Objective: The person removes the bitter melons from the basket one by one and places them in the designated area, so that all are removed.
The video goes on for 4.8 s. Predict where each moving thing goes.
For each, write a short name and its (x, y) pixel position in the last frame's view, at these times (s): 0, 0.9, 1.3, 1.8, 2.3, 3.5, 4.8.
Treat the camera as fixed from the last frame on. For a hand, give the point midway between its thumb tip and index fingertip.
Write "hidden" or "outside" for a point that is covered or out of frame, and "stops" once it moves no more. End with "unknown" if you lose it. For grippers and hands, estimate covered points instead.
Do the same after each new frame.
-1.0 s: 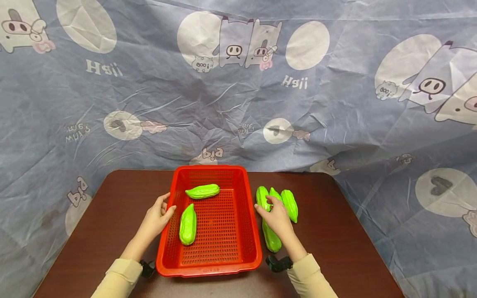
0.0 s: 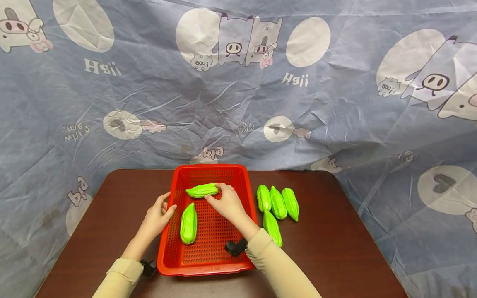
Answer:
green bitter melon: (189, 224) (189, 224) (189, 224) (189, 225) (189, 225) (200, 199) (271, 190)
right hand: (216, 191) (196, 208) (195, 214) (194, 218) (193, 221) (205, 197) (279, 188)

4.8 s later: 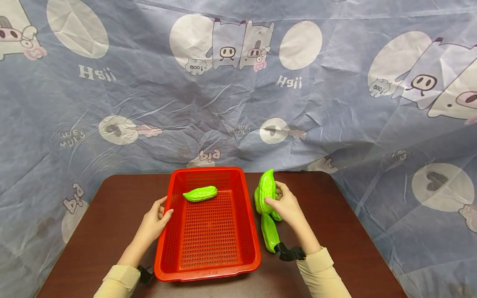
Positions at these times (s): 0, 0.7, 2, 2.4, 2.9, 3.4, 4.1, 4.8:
green bitter melon: (267, 191) (285, 222) (286, 240) stops
right hand: (275, 190) (293, 220) (293, 236) (292, 235) (288, 215) (260, 194) (222, 187) (208, 194)

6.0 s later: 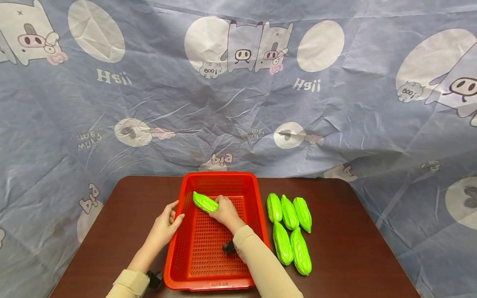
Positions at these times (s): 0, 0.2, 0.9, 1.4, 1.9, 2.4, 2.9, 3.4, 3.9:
green bitter melon: (206, 203) (207, 201) (230, 188) (271, 193) (311, 218) (319, 245) (317, 249) stops
right hand: (218, 208) (218, 207) (240, 196) (282, 203) (321, 229) (330, 256) (328, 260) stops

